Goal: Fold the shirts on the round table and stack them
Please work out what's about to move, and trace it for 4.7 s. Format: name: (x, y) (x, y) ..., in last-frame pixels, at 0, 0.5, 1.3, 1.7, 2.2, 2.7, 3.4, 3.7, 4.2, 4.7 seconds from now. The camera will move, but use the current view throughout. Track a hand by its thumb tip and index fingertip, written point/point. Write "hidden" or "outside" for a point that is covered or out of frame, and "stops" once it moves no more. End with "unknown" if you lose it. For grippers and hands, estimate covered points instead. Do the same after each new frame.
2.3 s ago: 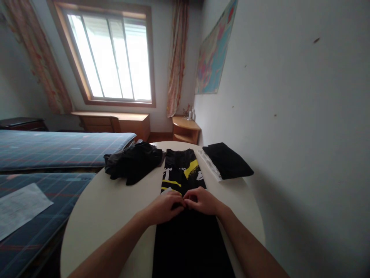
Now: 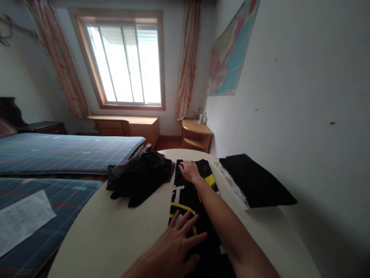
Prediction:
black T-shirt with yellow and white print: (198, 216) (201, 222) (198, 223) (196, 221) (199, 230) (200, 241) (201, 233) (201, 236) (205, 253) (199, 223)
left hand: (195, 263)/(211, 235) (194, 261)/(210, 236) (192, 239)/(198, 217) (184, 233)/(189, 214) (185, 247)/(192, 223) outside/(191, 274) outside outside (178, 252)/(181, 241) (183, 228)/(187, 212)
right hand: (180, 166)/(181, 163) (193, 172)/(196, 165) (188, 185)/(190, 176) (188, 180)/(192, 170) (196, 261)/(192, 234) outside outside outside outside/(223, 271) (215, 255)/(207, 235)

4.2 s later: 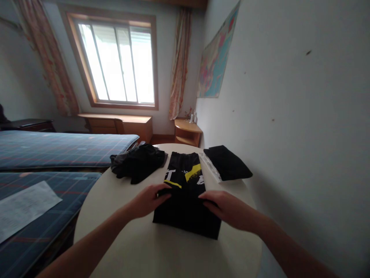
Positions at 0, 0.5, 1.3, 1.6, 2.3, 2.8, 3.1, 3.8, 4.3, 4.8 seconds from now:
black T-shirt with yellow and white print: (186, 195) (185, 187) (182, 216) (182, 217) (182, 217) (182, 211) (184, 200) (183, 196) (182, 195) (182, 193)
left hand: (170, 196)/(172, 194) (173, 190)/(176, 181) (168, 230)/(171, 229) (167, 213)/(169, 203) (163, 216)/(166, 211) (168, 198)/(171, 196) (173, 163)/(174, 163) (167, 165)/(168, 158) (172, 176)/(173, 168) (167, 186)/(164, 177)
right hand: (205, 205)/(196, 202) (194, 203)/(190, 194) (199, 254)/(199, 256) (197, 209)/(194, 201) (197, 218)/(198, 212) (198, 202)/(197, 199) (200, 165)/(195, 165) (196, 165)/(191, 160) (182, 175)/(184, 169) (184, 192)/(183, 182)

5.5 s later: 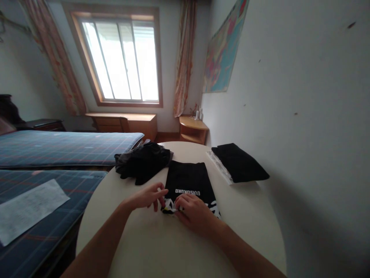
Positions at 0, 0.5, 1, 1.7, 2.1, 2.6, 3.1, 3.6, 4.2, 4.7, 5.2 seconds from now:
black T-shirt with yellow and white print: (190, 191) (190, 190) (190, 194) (190, 196) (190, 196) (190, 196) (189, 196) (189, 197) (189, 196) (186, 227) (185, 229)
left hand: (170, 191)/(164, 194) (168, 206)/(167, 202) (165, 197)/(164, 195) (170, 189)/(171, 184) (168, 187)/(170, 185) (168, 186)/(170, 183) (177, 200)/(178, 185) (171, 186)/(172, 179) (170, 186)/(171, 180) (166, 183)/(166, 175) (165, 184)/(166, 177)
right hand: (177, 213)/(176, 211) (179, 207)/(178, 206) (170, 234)/(165, 222) (155, 220)/(157, 215) (144, 239)/(151, 227) (164, 243)/(150, 238) (191, 197)/(191, 185) (200, 191)/(201, 182) (186, 232)/(184, 226) outside/(176, 277) (203, 184)/(204, 180)

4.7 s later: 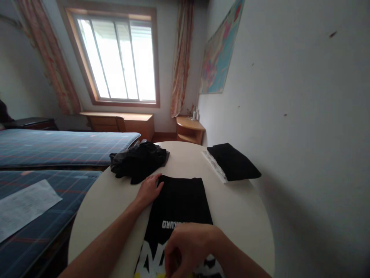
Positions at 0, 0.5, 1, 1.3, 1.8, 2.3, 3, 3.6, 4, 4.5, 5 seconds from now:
black T-shirt with yellow and white print: (180, 224) (180, 227) (181, 222) (184, 194) (184, 209) (183, 209) (180, 208) (189, 213) (207, 201) (229, 156) (228, 158)
left hand: (162, 182)/(162, 174) (161, 182)/(161, 176) (163, 176)/(164, 175) (169, 161)/(166, 161) (158, 201)/(161, 195) (159, 210)/(157, 215) (172, 203)/(165, 185) (169, 201)/(167, 183) (173, 196)/(170, 183) (172, 201)/(171, 187) (172, 201)/(171, 187)
right hand: outside/(170, 273) (198, 182)/(199, 178) (199, 176)/(200, 175) (203, 162)/(207, 161) (210, 207)/(214, 204) (207, 227)/(211, 224) (181, 211)/(184, 190) (180, 192)/(183, 190) (203, 179)/(203, 179) (223, 140)/(225, 140) (227, 149)/(231, 147)

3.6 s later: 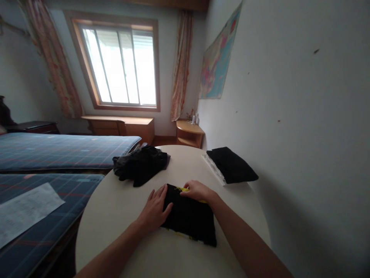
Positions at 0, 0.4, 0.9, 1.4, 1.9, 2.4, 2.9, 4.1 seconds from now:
black T-shirt with yellow and white print: (190, 214) (206, 203) (227, 160) (227, 162) (231, 162) stops
black shirt with grey markings: (143, 164) (143, 164) (143, 164) (143, 164) (143, 164) (143, 164) (143, 163) (180, 181)
left hand: (170, 203)/(168, 186) (174, 198)/(171, 186) (173, 203)/(172, 189) (173, 203)/(172, 190) (172, 197)/(171, 185) (143, 171)/(144, 166) (148, 169)/(149, 167) (165, 171)/(166, 170)
right hand: (181, 194)/(184, 193) (202, 182)/(203, 182) (221, 144)/(224, 144) (226, 153)/(229, 151) (205, 167)/(206, 161) (192, 182)/(193, 178) (187, 188)/(187, 178) (190, 194)/(190, 177)

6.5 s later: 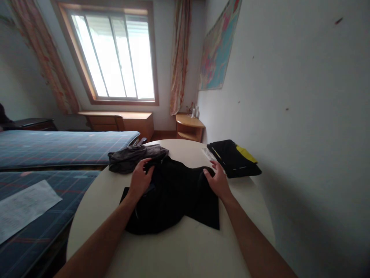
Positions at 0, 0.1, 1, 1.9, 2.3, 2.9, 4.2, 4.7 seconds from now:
black shirt with grey markings: (169, 193) (165, 190) (168, 187) (169, 188) (170, 175) (173, 176) (176, 172) (178, 174)
left hand: (155, 167)/(153, 160) (149, 164)/(145, 155) (151, 168)/(152, 167) (153, 173)/(151, 168) (142, 167)/(141, 163) (161, 190)/(165, 188) (146, 165)/(147, 166) (159, 174)/(156, 160)
right hand: (206, 169)/(209, 162) (196, 177)/(198, 171) (203, 185)/(196, 176) (210, 177)/(204, 177) (211, 174)/(207, 171) (209, 169)/(206, 168) (201, 169)/(207, 153) (204, 164)/(204, 162)

